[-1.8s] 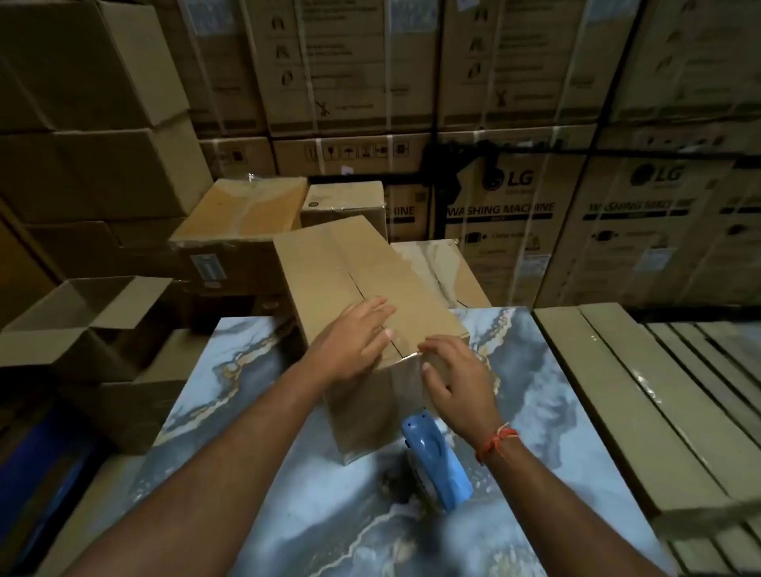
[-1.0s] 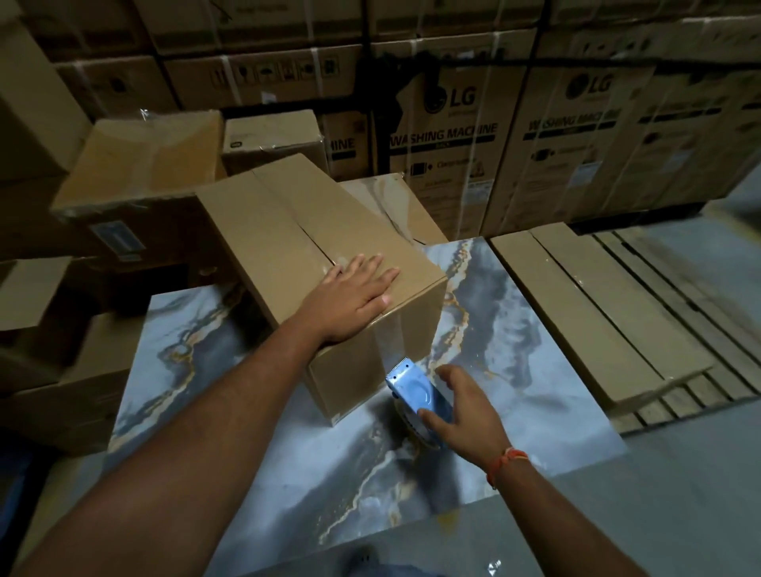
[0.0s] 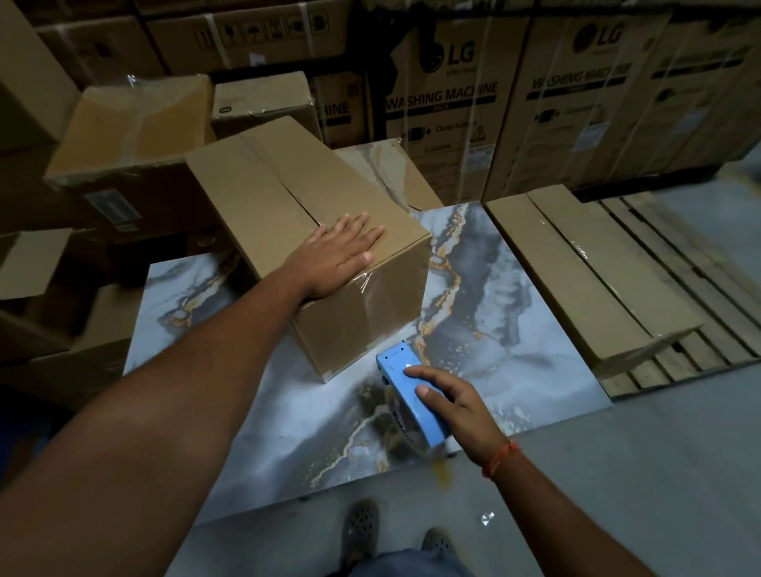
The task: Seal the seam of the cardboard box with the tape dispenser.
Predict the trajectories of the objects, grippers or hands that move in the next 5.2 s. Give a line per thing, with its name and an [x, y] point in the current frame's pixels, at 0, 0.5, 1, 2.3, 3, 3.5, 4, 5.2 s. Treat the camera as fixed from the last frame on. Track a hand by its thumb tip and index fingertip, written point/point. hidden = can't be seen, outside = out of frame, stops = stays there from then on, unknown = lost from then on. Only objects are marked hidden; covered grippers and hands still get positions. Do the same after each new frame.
blue tape dispenser with clear tape roll: [413, 399] [419, 392] [422, 390] [412, 377] [404, 359] [403, 357] [419, 408] [450, 367]
right hand: [421, 388]/[409, 372] [424, 383]/[415, 370] [426, 380]/[413, 366] [413, 359]/[398, 349] [386, 326]/[388, 329] [384, 325]/[383, 310] [411, 381]/[408, 381] [419, 358]/[457, 324]

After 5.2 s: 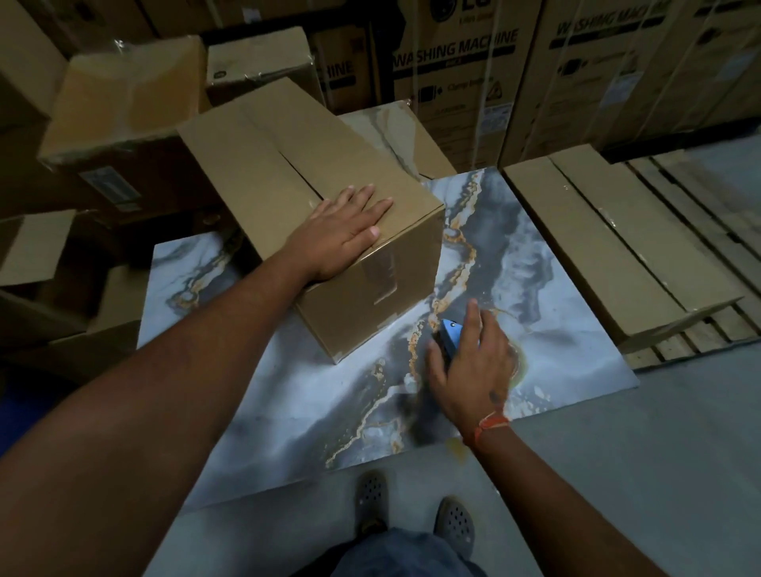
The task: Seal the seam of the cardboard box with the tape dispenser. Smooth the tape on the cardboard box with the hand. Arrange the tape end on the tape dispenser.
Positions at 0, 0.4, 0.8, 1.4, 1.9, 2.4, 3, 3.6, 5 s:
blue tape dispenser with clear tape roll: [466, 347] [474, 358] [474, 358] [474, 358] [474, 358] [474, 358] [483, 346] [468, 307] [476, 326]
left hand: [375, 228]/[386, 197] [374, 228]/[387, 196] [374, 226]/[386, 194] [356, 221]/[358, 187] [360, 219]/[354, 193] [442, 269]/[451, 251] [450, 345]/[428, 326] [468, 321]/[444, 309] [473, 315]/[459, 287]
right hand: [433, 340]/[475, 303] [336, 264]/[382, 243] [379, 282]/[405, 286] [365, 225]/[369, 205] [384, 223]/[377, 211] [479, 290]/[464, 282] [468, 372]/[468, 335] [452, 349]/[464, 312] [484, 286]/[478, 263]

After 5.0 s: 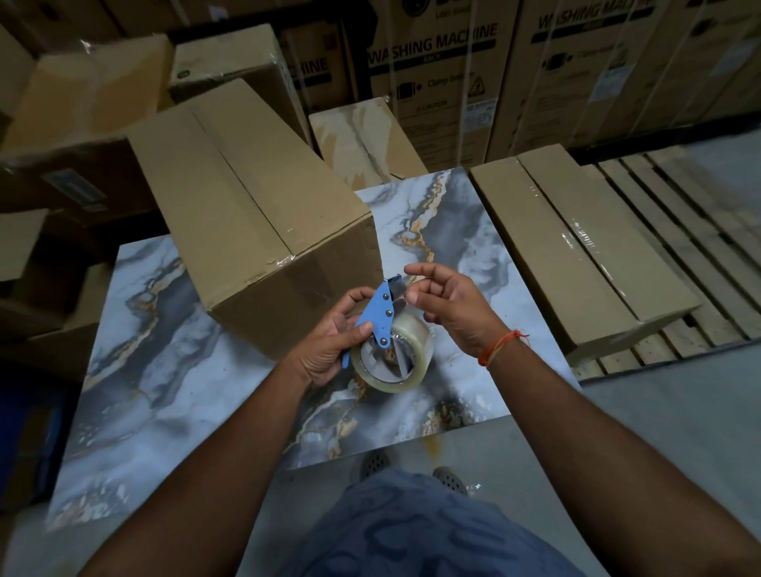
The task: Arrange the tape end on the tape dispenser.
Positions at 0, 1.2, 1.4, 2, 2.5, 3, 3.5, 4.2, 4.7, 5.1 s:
blue tape dispenser with clear tape roll: [386, 339] [371, 359] [365, 355] [362, 356] [392, 331] [402, 317] [378, 346] [406, 353] [441, 353] [447, 353]
left hand: [383, 327]/[382, 297] [371, 370]/[365, 331] [373, 357]/[356, 315] [370, 356]/[362, 312] [409, 332]/[373, 285] [419, 329]/[387, 295] [396, 361]/[376, 320] [418, 368]/[416, 324] [444, 366]/[449, 330] [450, 364]/[455, 333]
right hand: [408, 296]/[407, 273] [397, 331]/[390, 334] [385, 331]/[376, 330] [394, 328]/[387, 328] [398, 293]/[388, 284] [434, 257]/[423, 257] [475, 232]/[463, 226] [513, 288]/[508, 284] [535, 311]/[538, 304] [544, 311]/[539, 306]

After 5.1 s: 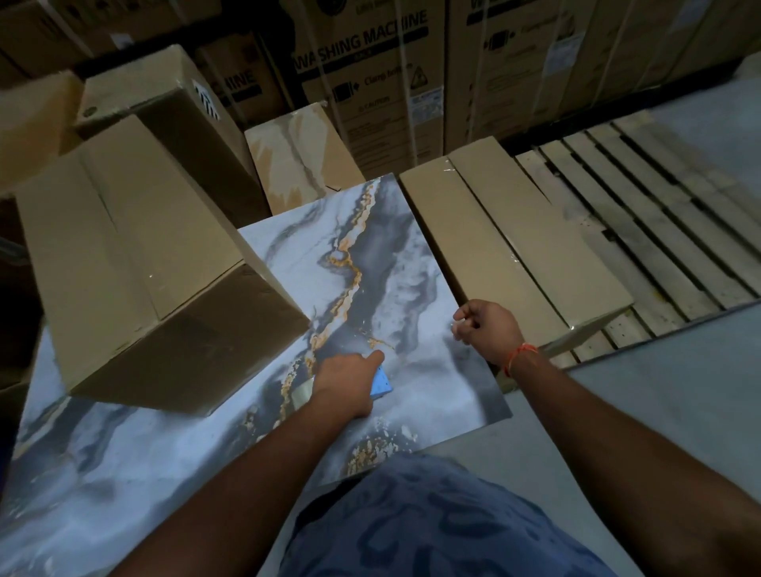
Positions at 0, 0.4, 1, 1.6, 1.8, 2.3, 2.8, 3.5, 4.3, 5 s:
blue tape dispenser with clear tape roll: [369, 385] [344, 392] stops
left hand: [368, 398]/[374, 364] [394, 361]/[388, 335] [424, 339]/[423, 342] [419, 337]/[419, 341] [418, 338]/[420, 339] [406, 345]/[414, 325] [404, 350]/[423, 327] [407, 344]/[422, 324] [411, 345]/[425, 318] [407, 348]/[419, 334]
right hand: [465, 330]/[459, 326] [456, 328]/[458, 316] [459, 326]/[469, 316] [421, 362]/[430, 366] [417, 360]/[426, 363] [417, 367]/[429, 352] [414, 362]/[431, 351] [419, 350]/[428, 342] [428, 353]/[439, 344] [425, 353]/[437, 346]

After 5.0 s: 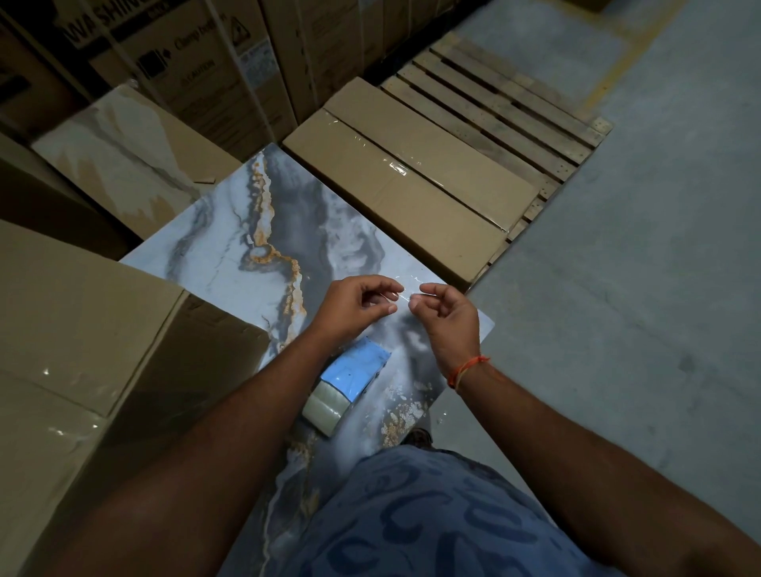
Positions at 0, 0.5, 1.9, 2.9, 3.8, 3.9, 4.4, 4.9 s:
blue tape dispenser with clear tape roll: [346, 382] [346, 382] [346, 382] [346, 382] [334, 397] [335, 396] [365, 382] [363, 354]
left hand: [393, 309]/[399, 290] [390, 309]/[396, 289] [393, 306]/[397, 303] [384, 318]/[385, 315] [362, 356]/[343, 363] [357, 360]/[339, 364] [372, 376]/[349, 389] [378, 375]/[362, 364]
right hand: [414, 304]/[421, 293] [405, 314]/[410, 299] [396, 321]/[407, 303] [397, 322]/[395, 323] [363, 364]/[362, 362] [362, 365]/[362, 367] [394, 367]/[390, 373] [429, 358]/[423, 354]

